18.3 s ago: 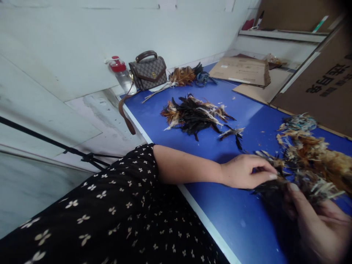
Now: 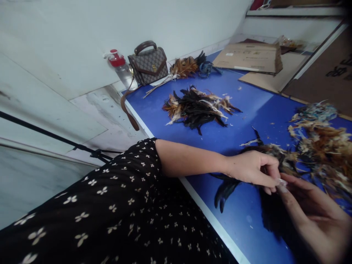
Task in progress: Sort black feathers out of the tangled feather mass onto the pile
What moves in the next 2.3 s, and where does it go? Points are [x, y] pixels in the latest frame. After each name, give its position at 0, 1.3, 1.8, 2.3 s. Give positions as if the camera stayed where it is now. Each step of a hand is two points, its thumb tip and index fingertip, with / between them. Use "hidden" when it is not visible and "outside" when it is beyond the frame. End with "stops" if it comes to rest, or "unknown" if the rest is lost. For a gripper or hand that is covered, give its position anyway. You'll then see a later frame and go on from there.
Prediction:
left hand: [285, 198]/[273, 181] [296, 199]/[276, 179] [297, 196]/[276, 179] [292, 194]/[279, 181]
right hand: [276, 190]/[284, 177] [288, 189]/[293, 189] unknown

